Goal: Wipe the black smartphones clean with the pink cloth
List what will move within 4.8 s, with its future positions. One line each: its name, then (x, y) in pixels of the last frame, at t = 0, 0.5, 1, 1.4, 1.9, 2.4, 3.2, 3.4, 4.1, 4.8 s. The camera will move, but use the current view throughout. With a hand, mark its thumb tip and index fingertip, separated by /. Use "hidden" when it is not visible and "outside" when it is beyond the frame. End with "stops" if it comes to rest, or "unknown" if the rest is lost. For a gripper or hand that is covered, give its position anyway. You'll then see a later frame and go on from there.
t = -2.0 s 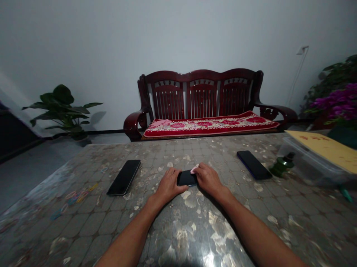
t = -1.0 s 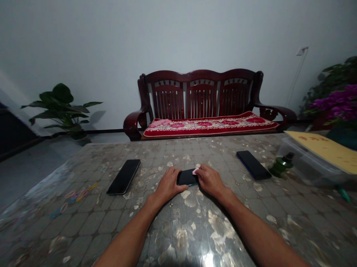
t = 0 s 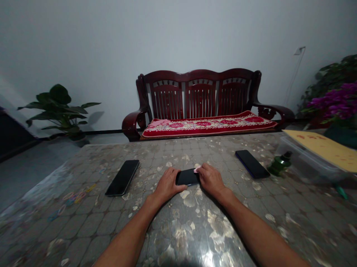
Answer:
small pink cloth: (196, 170) (199, 168) (201, 166) (198, 168) (197, 170) (197, 169) (201, 165) (197, 170) (200, 169) (191, 185)
left hand: (184, 187)/(182, 174) (184, 186)/(183, 174) (184, 186)/(182, 174) (184, 186)/(182, 174) (184, 186)/(182, 174) (184, 186)/(182, 174) (183, 193)/(183, 179) (183, 191)/(184, 182) (185, 190)/(187, 178) (182, 187)/(185, 178)
right hand: (200, 173)/(196, 173) (202, 171)/(198, 171) (203, 170)/(200, 170) (202, 172)/(198, 171) (201, 173)/(196, 172) (201, 172)/(197, 172) (204, 168)/(200, 167) (201, 174)/(196, 173) (204, 173)/(198, 173) (198, 188)/(190, 189)

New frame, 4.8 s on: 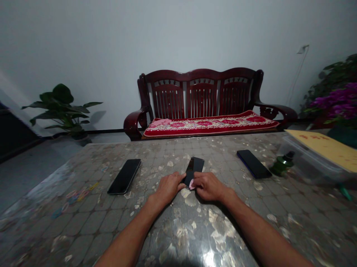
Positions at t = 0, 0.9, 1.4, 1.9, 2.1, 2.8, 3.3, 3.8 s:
black smartphone with iridescent blue back: (193, 171) (198, 175) (198, 175) (200, 176) (199, 175) (198, 175) (194, 173) (190, 174)
small pink cloth: (192, 184) (197, 163) (198, 162) (200, 160) (207, 156) (209, 154) (207, 158) (202, 165)
left hand: (183, 186)/(186, 177) (191, 192)/(193, 185) (192, 192)/(193, 185) (192, 188)/(195, 184) (186, 176)/(195, 171) (184, 175)/(195, 163) (187, 183)/(185, 170) (186, 185)/(185, 167)
right hand: (199, 187)/(191, 189) (200, 166)/(195, 166) (200, 166)/(195, 165) (201, 163)/(197, 162) (206, 157)/(204, 156) (209, 155)/(206, 154) (207, 158)/(204, 158) (205, 168)/(201, 167)

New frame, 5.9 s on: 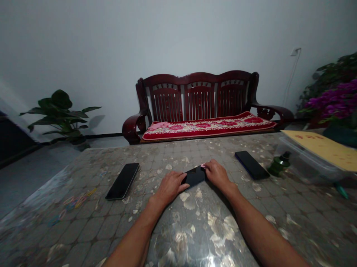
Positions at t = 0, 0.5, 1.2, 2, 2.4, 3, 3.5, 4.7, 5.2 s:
black smartphone with iridescent blue back: (193, 177) (195, 175) (191, 171) (189, 169) (189, 172) (187, 171) (189, 171) (192, 167) (188, 167)
small pink cloth: (203, 165) (204, 164) (199, 160) (207, 158) (205, 159) (194, 165) (201, 163) (202, 152) (198, 159)
left hand: (187, 186)/(187, 178) (187, 186)/(190, 176) (184, 176)/(185, 174) (179, 171)/(181, 174) (178, 171)/(181, 169) (186, 185)/(181, 169) (182, 185)/(178, 174) (185, 179)/(188, 158) (183, 178)/(186, 157)
right hand: (207, 167)/(202, 167) (207, 164)/(203, 163) (203, 164)/(197, 161) (209, 160)/(204, 157) (207, 161)/(203, 159) (196, 167)/(194, 168) (204, 164)/(201, 164) (205, 154)/(200, 153) (203, 162)/(195, 163)

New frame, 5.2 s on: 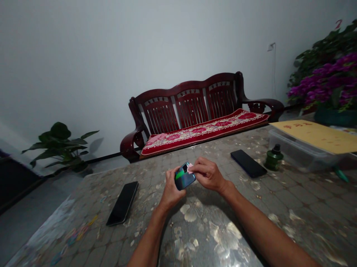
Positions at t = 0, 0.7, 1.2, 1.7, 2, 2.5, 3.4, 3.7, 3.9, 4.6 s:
black smartphone with iridescent blue back: (185, 177) (184, 174) (182, 175) (183, 173) (182, 173) (182, 180) (169, 178) (170, 180) (171, 180) (173, 180)
small pink cloth: (190, 168) (191, 163) (186, 168) (189, 165) (183, 171) (188, 162) (178, 175) (177, 176) (175, 177) (181, 173)
left hand: (182, 190)/(181, 168) (177, 186)/(177, 166) (178, 185)/(178, 166) (180, 185)/(175, 166) (184, 186)/(178, 169) (188, 186)/(185, 172) (162, 170)/(169, 166) (163, 174)/(172, 166) (165, 174)/(174, 167) (165, 174)/(171, 168)
right hand: (195, 170)/(188, 172) (194, 169)/(188, 166) (191, 173)/(185, 170) (191, 171)/(186, 169) (189, 175)/(182, 172) (193, 168)/(185, 165) (184, 178)/(175, 177) (182, 180)/(172, 178) (180, 183)/(170, 179) (185, 181)/(175, 176)

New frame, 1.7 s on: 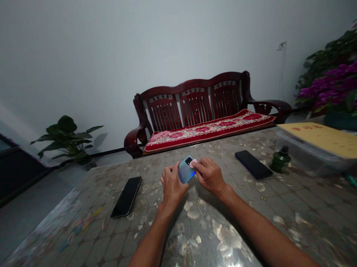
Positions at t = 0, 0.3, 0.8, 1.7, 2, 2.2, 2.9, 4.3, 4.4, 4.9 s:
black smartphone with iridescent blue back: (186, 171) (185, 171) (186, 177) (173, 175) (173, 176) (174, 177) stops
small pink cloth: (194, 163) (188, 169) (193, 160) (183, 172) (182, 173) (180, 174) (186, 170) (183, 175) (182, 176) (181, 177)
left hand: (183, 182)/(179, 164) (188, 184)/(182, 166) (192, 184)/(189, 170) (166, 167)/(173, 163) (167, 170)/(176, 163) (169, 170)/(178, 164) (168, 171)/(175, 165) (168, 171)/(176, 167) stops
right hand: (196, 169)/(190, 167) (194, 172)/(186, 170) (198, 166)/(190, 162) (189, 176)/(180, 173) (187, 177)/(178, 174) (185, 180)/(175, 176) (190, 178)/(180, 173) (189, 180)/(179, 175) (187, 182)/(178, 177) (187, 183)/(176, 178)

